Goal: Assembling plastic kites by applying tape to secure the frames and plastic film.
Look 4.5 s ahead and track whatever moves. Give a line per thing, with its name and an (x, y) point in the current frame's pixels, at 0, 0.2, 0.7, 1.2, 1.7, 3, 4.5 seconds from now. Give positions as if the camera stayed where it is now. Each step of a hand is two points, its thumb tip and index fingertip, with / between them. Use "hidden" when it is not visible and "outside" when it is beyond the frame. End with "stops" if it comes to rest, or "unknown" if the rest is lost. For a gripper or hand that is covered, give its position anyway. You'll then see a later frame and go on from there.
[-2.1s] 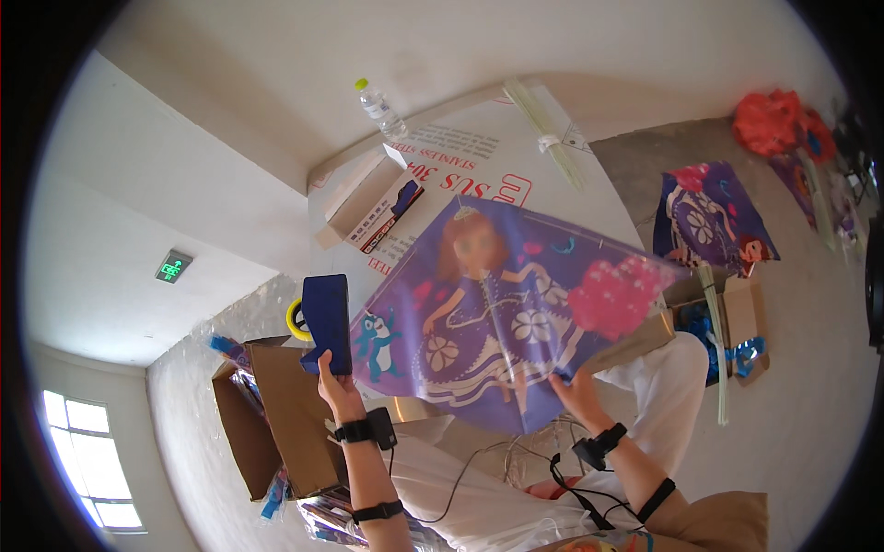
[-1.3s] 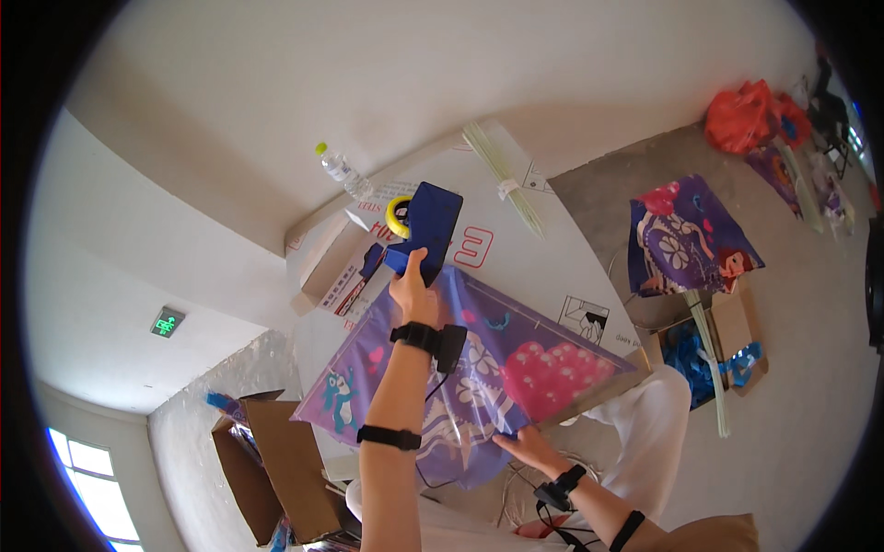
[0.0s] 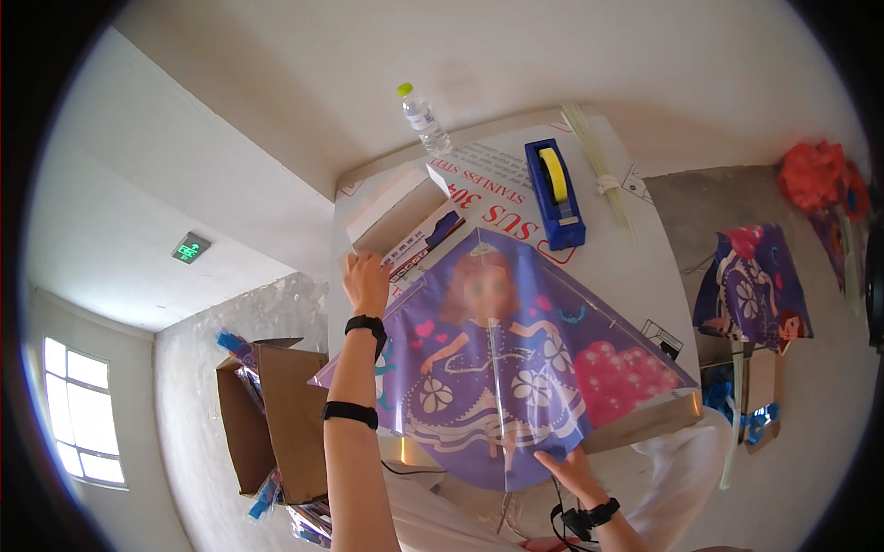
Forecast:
purple princess kite with frame: (497, 359) (494, 352) (501, 355) (465, 353) (472, 331) stops
small white cardboard box: (405, 224) (388, 208) (379, 189) stops
left hand: (387, 269)/(377, 259) (357, 241)/(352, 244) (361, 238)/(342, 220) (395, 373)/(376, 344) (432, 376)/(418, 340) (586, 423)/(574, 420) (585, 441)/(578, 438)
right hand: (537, 454)/(549, 428) (540, 455)/(552, 432) (546, 455)/(560, 433) (627, 395)/(640, 379) (563, 404)/(575, 379) (760, 410)/(765, 409) (744, 329)/(745, 316)

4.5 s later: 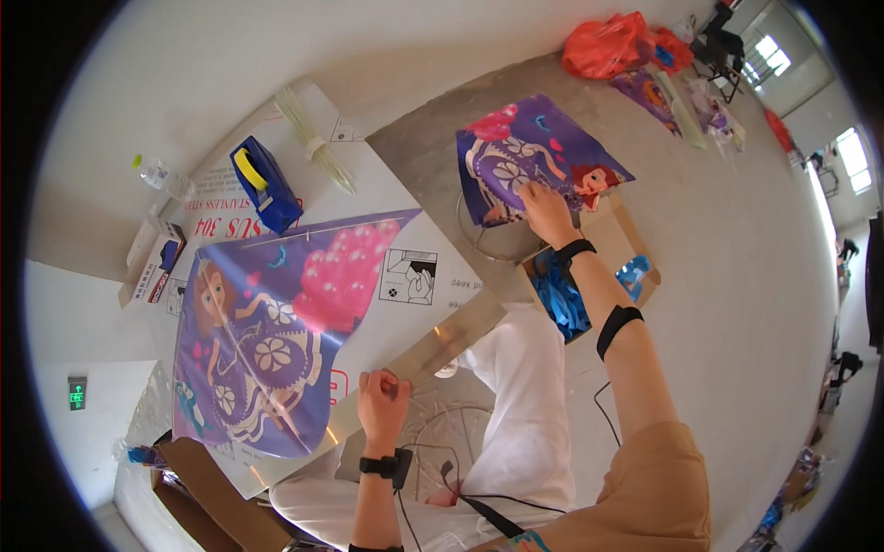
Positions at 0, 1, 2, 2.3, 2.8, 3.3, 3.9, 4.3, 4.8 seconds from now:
purple princess kite film: (528, 160) (529, 159) (529, 157) (542, 164) (539, 163) (556, 163) (533, 153) (561, 149) (283, 464)
left hand: (405, 385)/(393, 385) (404, 383)/(393, 383) (397, 380)/(388, 383) (392, 382)/(384, 383) (380, 372)/(378, 375) (394, 374)/(389, 378) (394, 377)/(385, 379) (405, 387)/(394, 381) (304, 469)/(322, 444)
right hand: (532, 206)/(525, 192) (541, 189)/(542, 190) (543, 180)/(539, 174) (528, 182)/(526, 177) (519, 198)/(523, 181) (535, 172)/(537, 161) (567, 166)/(568, 137) (595, 171)/(604, 164) (329, 513)/(329, 516)

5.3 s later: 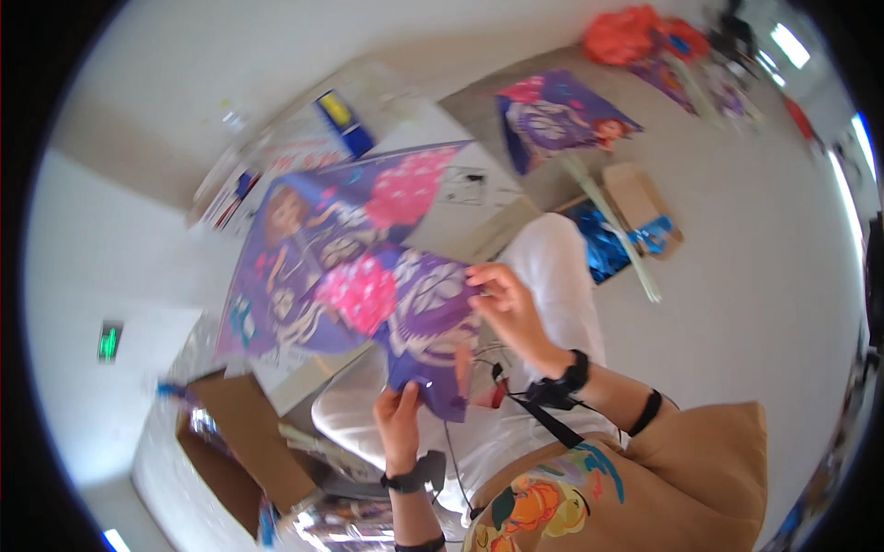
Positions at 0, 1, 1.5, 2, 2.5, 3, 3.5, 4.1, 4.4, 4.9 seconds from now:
purple princess kite film: (412, 317) (381, 348) (379, 350) (377, 350) (379, 347) (371, 363) (367, 353) (379, 352) (385, 349) (387, 346)
left hand: (407, 386)/(414, 382) (418, 363)/(417, 355) (425, 353)/(426, 347) (422, 353)/(427, 346) (418, 356)/(430, 347) (435, 368)/(433, 376) (400, 375)/(425, 365) (410, 375)/(429, 369) (408, 377)/(421, 369) (427, 365)/(437, 365)
right hand: (473, 305)/(473, 281) (449, 365)/(455, 341) (519, 547)/(552, 504) outside/(471, 530) (403, 537)/(410, 523) (432, 391)/(411, 373) (427, 365)/(417, 353) (437, 365)/(427, 355) (431, 370)/(418, 357) (446, 360)/(444, 349)

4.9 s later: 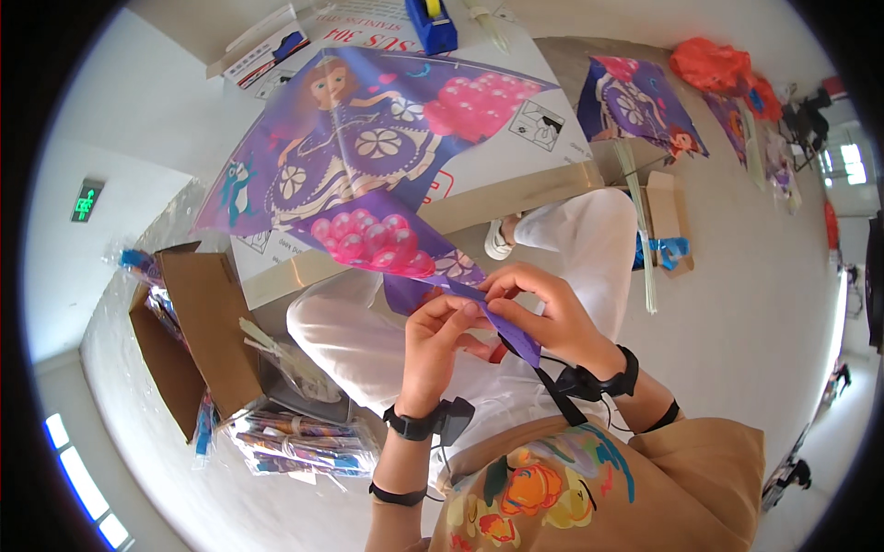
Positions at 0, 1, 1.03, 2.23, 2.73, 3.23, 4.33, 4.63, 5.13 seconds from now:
purple princess kite film: (425, 269) (419, 267) (417, 268) (407, 268) (411, 259) (502, 228) (455, 199) (396, 227) (380, 242)
left hand: (463, 304)/(474, 308) (477, 306)/(479, 314) (477, 307)/(480, 314) (486, 312)/(476, 314) (459, 342)/(454, 323) (450, 316)/(420, 270) (423, 288)/(426, 267) (368, 316)/(380, 294) (349, 304)/(367, 280)
right hand: (495, 308)/(495, 295) (498, 320)/(491, 300) (499, 317)/(492, 301) (492, 307)/(497, 300) (548, 231)/(553, 232) (609, 216)/(613, 210) outside (300, 161)/(264, 127) (522, 258)/(524, 235)

